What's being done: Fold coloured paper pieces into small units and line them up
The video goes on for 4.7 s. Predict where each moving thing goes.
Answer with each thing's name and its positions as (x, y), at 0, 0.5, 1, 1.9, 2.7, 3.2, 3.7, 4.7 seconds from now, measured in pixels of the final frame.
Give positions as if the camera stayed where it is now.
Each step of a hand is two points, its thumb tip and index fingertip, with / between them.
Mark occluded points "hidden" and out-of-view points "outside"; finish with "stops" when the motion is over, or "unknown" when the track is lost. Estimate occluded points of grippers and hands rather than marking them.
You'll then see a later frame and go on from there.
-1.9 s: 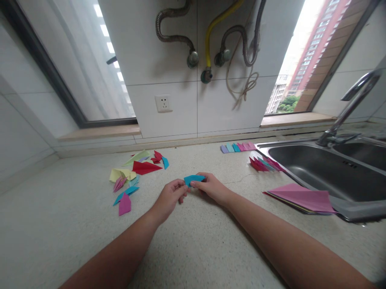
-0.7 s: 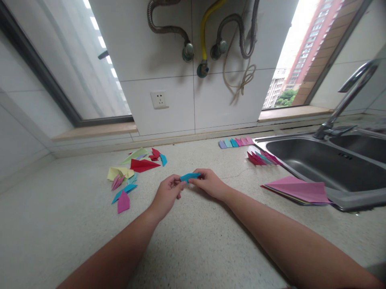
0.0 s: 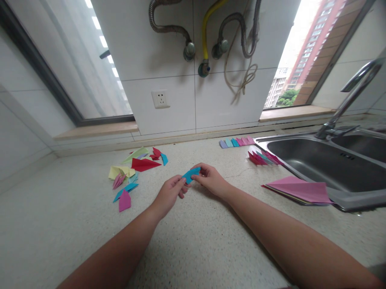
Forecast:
folded blue paper piece: (191, 174) (191, 174) (188, 172) (186, 178) (190, 181) (190, 182) (191, 183) (190, 176)
right hand: (192, 177)/(192, 173) (192, 177)/(193, 165) (190, 178)/(192, 172) (192, 185)/(190, 176) (189, 180)/(190, 182) (190, 184)/(195, 185) (191, 183)/(196, 185) (194, 174)/(197, 178)

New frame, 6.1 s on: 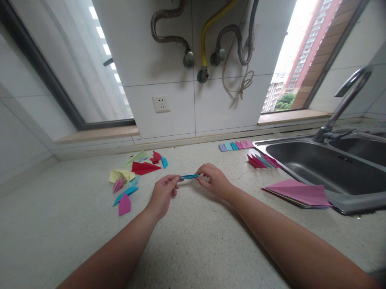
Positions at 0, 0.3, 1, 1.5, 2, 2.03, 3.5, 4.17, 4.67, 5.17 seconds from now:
folded blue paper piece: (190, 177) (190, 175) (190, 178) (190, 183) (190, 184) (190, 184) (189, 183) (196, 168) (233, 151) (255, 141)
left hand: (179, 178)/(180, 177) (180, 179)/(180, 175) (183, 183)/(182, 179) (186, 186)/(186, 185) (187, 187)/(186, 188) (187, 187)/(186, 188) (185, 183)/(184, 182) (179, 179)/(183, 180) (183, 180)/(187, 184) (184, 180)/(187, 186)
right hand: (198, 178)/(197, 177) (198, 178)/(197, 177) (197, 181)/(196, 179) (194, 186)/(194, 185) (191, 185)/(194, 187) (191, 185)/(194, 187) (193, 189)/(191, 179) (203, 175)/(203, 168) unknown

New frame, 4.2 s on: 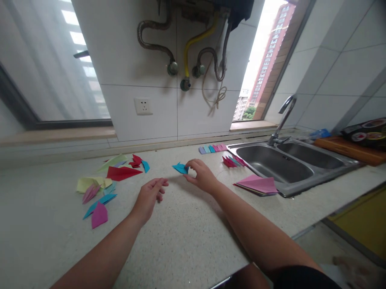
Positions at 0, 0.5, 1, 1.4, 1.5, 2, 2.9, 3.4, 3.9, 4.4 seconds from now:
folded blue paper piece: (180, 169) (212, 153) (228, 144) (226, 146) stops
left hand: (164, 180)/(168, 181) (168, 182)/(171, 186) (169, 182)/(171, 188) (169, 183)/(171, 189) (169, 182)/(171, 189) (169, 183)/(171, 189) (169, 183)/(171, 188) (171, 188)/(173, 193) (167, 191)/(167, 194) (86, 188)/(85, 183)

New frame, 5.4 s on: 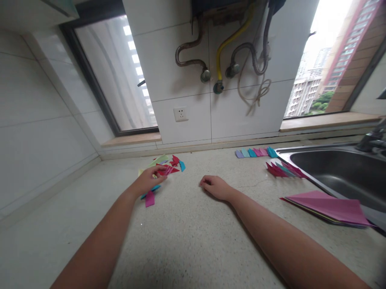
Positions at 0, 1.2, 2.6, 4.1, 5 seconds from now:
folded light pink paper piece: (165, 171) (198, 186) (198, 189) (198, 184) (196, 188)
left hand: (167, 177)/(168, 170) (196, 192)/(200, 189) (196, 191)/(199, 193) (195, 188)/(196, 187) (196, 190)/(196, 190)
right hand: (204, 185)/(201, 186) (200, 187)/(198, 181) (198, 191)/(201, 193) (201, 182)/(198, 182) (197, 190)/(197, 189)

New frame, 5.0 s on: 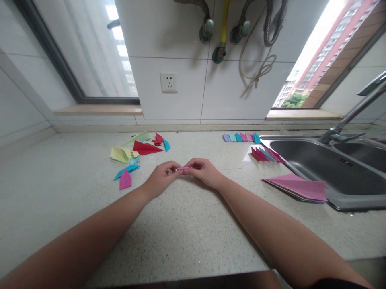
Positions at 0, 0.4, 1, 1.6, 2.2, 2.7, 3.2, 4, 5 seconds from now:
left hand: (183, 171)/(183, 171) (183, 171)/(183, 172) (180, 168)/(179, 167) (184, 173)/(185, 173) (183, 171)/(183, 170) (180, 167)/(182, 166) (179, 165)/(183, 168) (177, 163)/(180, 167) (180, 167)/(180, 161)
right hand: (185, 171)/(184, 170) (185, 171)/(185, 172) (185, 170)/(185, 170) (185, 171)/(185, 171) (185, 170)/(187, 171) (187, 165)/(186, 161) (188, 163)/(187, 159) unknown

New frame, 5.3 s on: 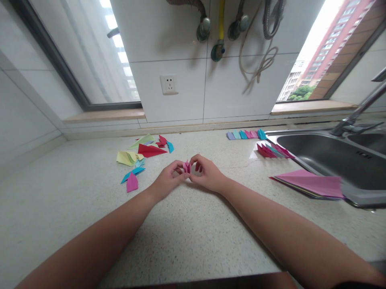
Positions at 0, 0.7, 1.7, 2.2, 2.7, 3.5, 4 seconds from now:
folded light pink paper piece: (187, 168) (184, 166) (188, 171) (187, 165) (184, 162) (191, 177) (199, 146)
left hand: (189, 174)/(188, 169) (185, 168)/(185, 166) (184, 170)/(182, 172) (181, 164)/(182, 166) (183, 165)/(184, 163) (193, 181)/(194, 176) (203, 146)/(196, 143)
right hand: (189, 176)/(191, 167) (189, 168)/(191, 166) (189, 174)/(193, 174) (193, 164)/(194, 165) (189, 166)/(191, 164) (227, 182)/(221, 177) (243, 175)/(236, 173)

